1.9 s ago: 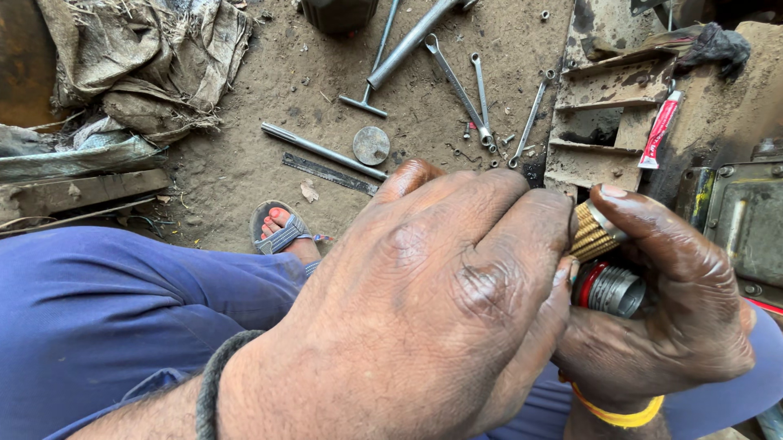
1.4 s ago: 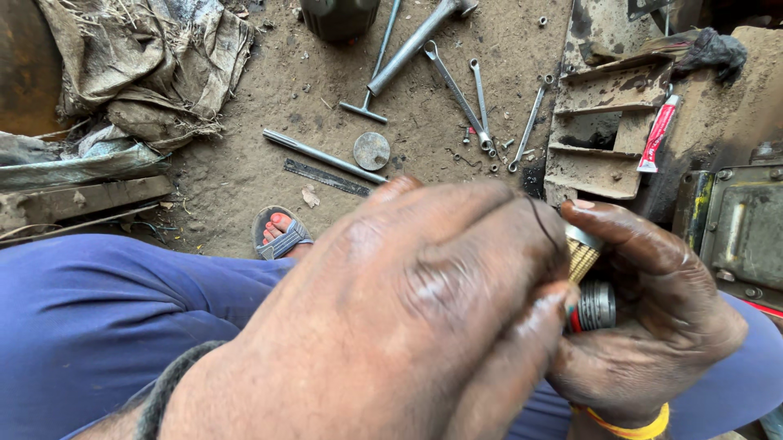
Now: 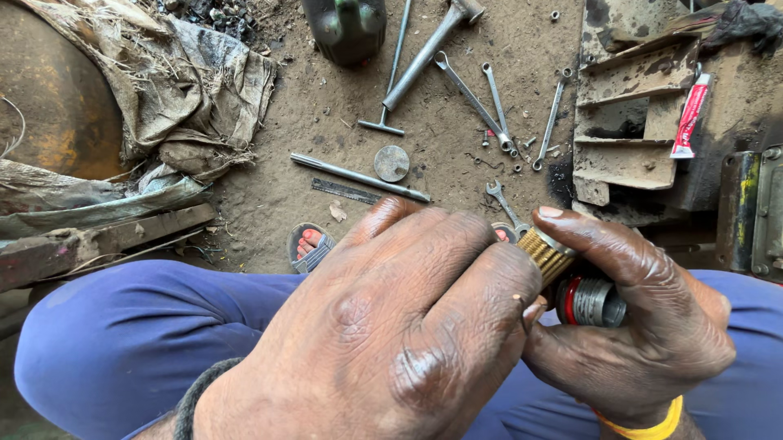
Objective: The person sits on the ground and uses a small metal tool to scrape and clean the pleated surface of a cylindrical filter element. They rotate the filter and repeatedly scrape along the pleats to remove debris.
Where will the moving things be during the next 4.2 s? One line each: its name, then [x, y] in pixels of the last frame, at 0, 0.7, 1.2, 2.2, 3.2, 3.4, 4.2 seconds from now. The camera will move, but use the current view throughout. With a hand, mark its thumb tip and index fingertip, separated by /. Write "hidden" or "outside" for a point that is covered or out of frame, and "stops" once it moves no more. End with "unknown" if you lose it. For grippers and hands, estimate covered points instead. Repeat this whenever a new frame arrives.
pleated cylindrical filter: [541, 258] [529, 268] [533, 257] [590, 235] [596, 242] [597, 238] [599, 249]
threaded metal fitting with red ring: [590, 302] [579, 300] [577, 306] [590, 324] [605, 325] [608, 325] hidden
thin bent copper wire: hidden [431, 211] [419, 245] [572, 324] [603, 328] [602, 315] [600, 351]
left hand: [504, 324]/[510, 293] [488, 279]/[474, 249] [474, 249]/[502, 200] [518, 318]/[555, 280] [542, 350]/[565, 295] [527, 340]/[544, 294] [523, 357]/[540, 305]
right hand: [506, 277]/[571, 219] [484, 303]/[549, 224] [498, 304]/[574, 206] [532, 332]/[625, 225] [530, 323]/[629, 235] [526, 324]/[626, 242] [563, 287]/[629, 203]

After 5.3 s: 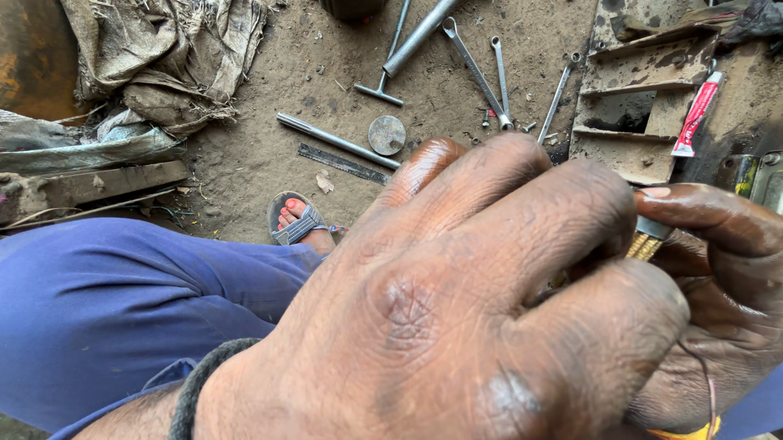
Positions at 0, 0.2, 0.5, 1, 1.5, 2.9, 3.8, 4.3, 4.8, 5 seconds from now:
thin bent copper wire: [706, 373] [708, 369] [708, 369] [689, 385] [708, 372] [709, 384] [702, 373] [730, 347] [673, 280] [654, 257]
left hand: [598, 392]/[596, 321] [593, 392]/[593, 319] [587, 394]/[592, 318] [587, 408]/[595, 324] [588, 394]/[604, 319] [591, 383]/[612, 309] [612, 382]/[633, 300] [594, 371]/[626, 309] [569, 334]/[605, 282] [545, 318]/[596, 270]
right hand: [658, 221]/[562, 238] [661, 219]/[553, 251] [653, 212]/[549, 243] [661, 206]/[547, 238] [657, 205]/[552, 242] [668, 221]/[574, 234] [688, 250]/[648, 192] [662, 301]/[690, 218] [632, 309]/[696, 231] [619, 307]/[691, 231]

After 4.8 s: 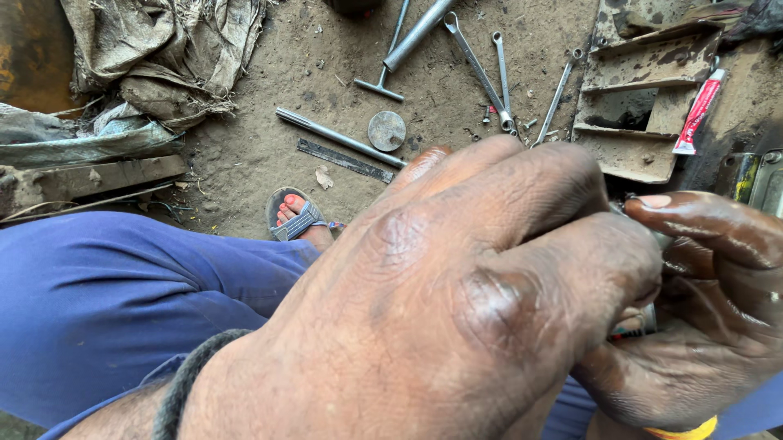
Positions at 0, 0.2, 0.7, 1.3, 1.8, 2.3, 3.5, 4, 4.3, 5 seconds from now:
pleated cylindrical filter: [648, 237] [652, 244] [624, 246] [639, 241] [659, 234] hidden hidden hidden hidden [599, 328]
threaded metal fitting with red ring: [634, 320] [638, 314] [645, 296] [649, 293] [660, 290] [627, 311] [642, 322] [634, 325] [627, 324] [636, 321]
thin bent copper wire: [680, 278] [661, 255] [619, 206] hidden hidden hidden [685, 329] [664, 345] [656, 344] [648, 267]
left hand: [574, 332]/[611, 280] [549, 315]/[602, 268] [560, 284]/[571, 225] [525, 260]/[540, 186] [504, 282]/[538, 238] [550, 303]/[622, 241] [565, 322]/[639, 310] [564, 307]/[668, 300] [564, 298]/[664, 295] [563, 310]/[664, 267]
right hand: [634, 307]/[700, 228] [621, 305]/[695, 229] [599, 303]/[692, 229] [575, 301]/[690, 231] [558, 294]/[693, 230] [550, 304]/[696, 244] [564, 284]/[674, 227] [553, 296]/[674, 246] [551, 299]/[660, 236] [543, 304]/[647, 225]

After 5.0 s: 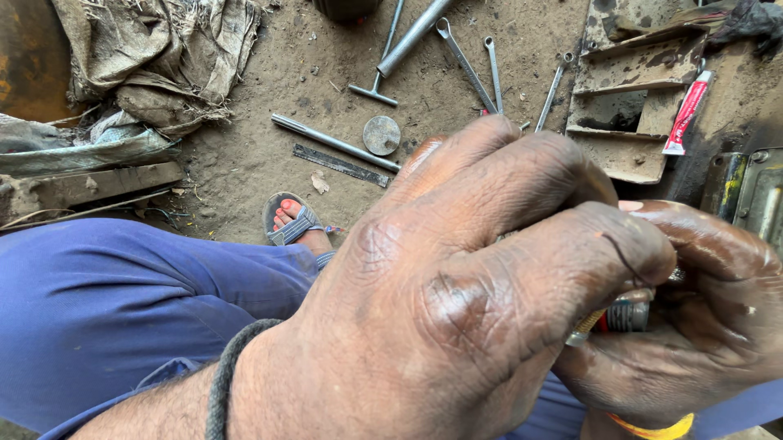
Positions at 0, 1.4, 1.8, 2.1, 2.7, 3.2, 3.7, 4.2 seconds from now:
threaded metal fitting with red ring: [623, 317] hidden hidden [646, 311] hidden hidden hidden hidden
thin bent copper wire: [624, 260] [650, 385] [604, 322] [576, 283] [528, 218] [551, 190] [551, 200] [554, 186]
left hand: [546, 304]/[638, 260] [599, 321]/[661, 273] [575, 316]/[628, 270] [553, 320]/[596, 281] [578, 279]/[581, 225] [557, 278]/[562, 237] [583, 275]/[603, 244] [569, 274]/[585, 235]
right hand: [532, 302]/[632, 222] [575, 333]/[608, 216] [556, 316]/[601, 215] [542, 309]/[644, 210] unknown

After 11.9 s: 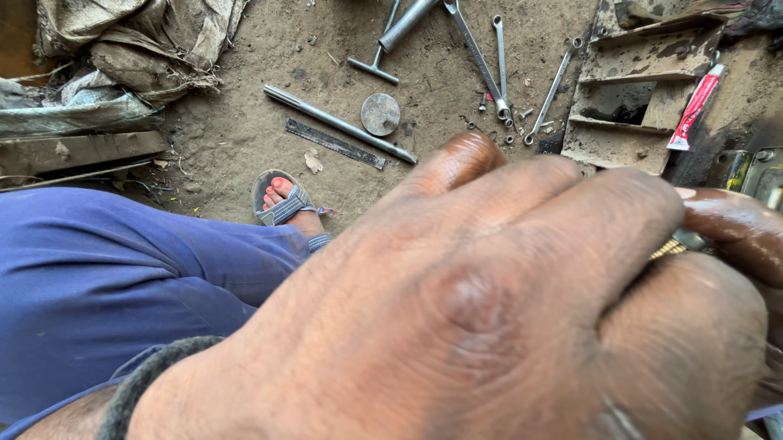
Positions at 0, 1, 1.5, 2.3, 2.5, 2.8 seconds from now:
pleated cylindrical filter: hidden hidden hidden [637, 222] [631, 220] [624, 211]
thin bent copper wire: hidden hidden outside [673, 312] [654, 296] hidden
left hand: [591, 364]/[615, 240] [611, 370]/[651, 218] [640, 362]/[688, 198] [548, 313]/[551, 255] [556, 310]/[551, 249] [572, 327]/[545, 268]

